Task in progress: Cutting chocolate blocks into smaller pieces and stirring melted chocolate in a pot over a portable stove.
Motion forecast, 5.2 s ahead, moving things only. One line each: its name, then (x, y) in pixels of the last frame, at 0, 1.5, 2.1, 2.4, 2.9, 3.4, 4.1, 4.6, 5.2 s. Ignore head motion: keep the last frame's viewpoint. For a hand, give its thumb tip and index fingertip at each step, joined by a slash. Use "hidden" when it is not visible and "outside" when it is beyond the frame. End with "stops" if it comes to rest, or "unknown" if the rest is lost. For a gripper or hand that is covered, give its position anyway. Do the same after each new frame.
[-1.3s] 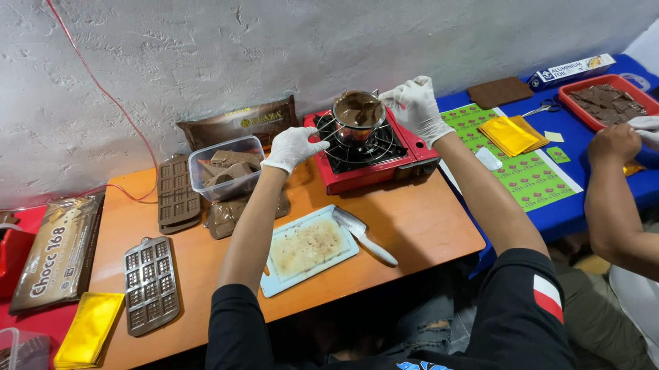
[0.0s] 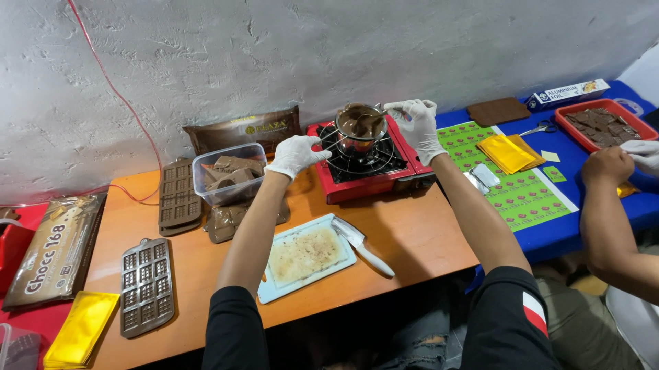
right hand: (386, 112)/(386, 110) (386, 112)/(385, 104) (394, 107)/(397, 108) (397, 106)/(399, 106) (397, 112)/(399, 112) (395, 105)/(397, 112) (391, 108)/(394, 113) (397, 108)/(400, 114) (394, 105)/(399, 108)

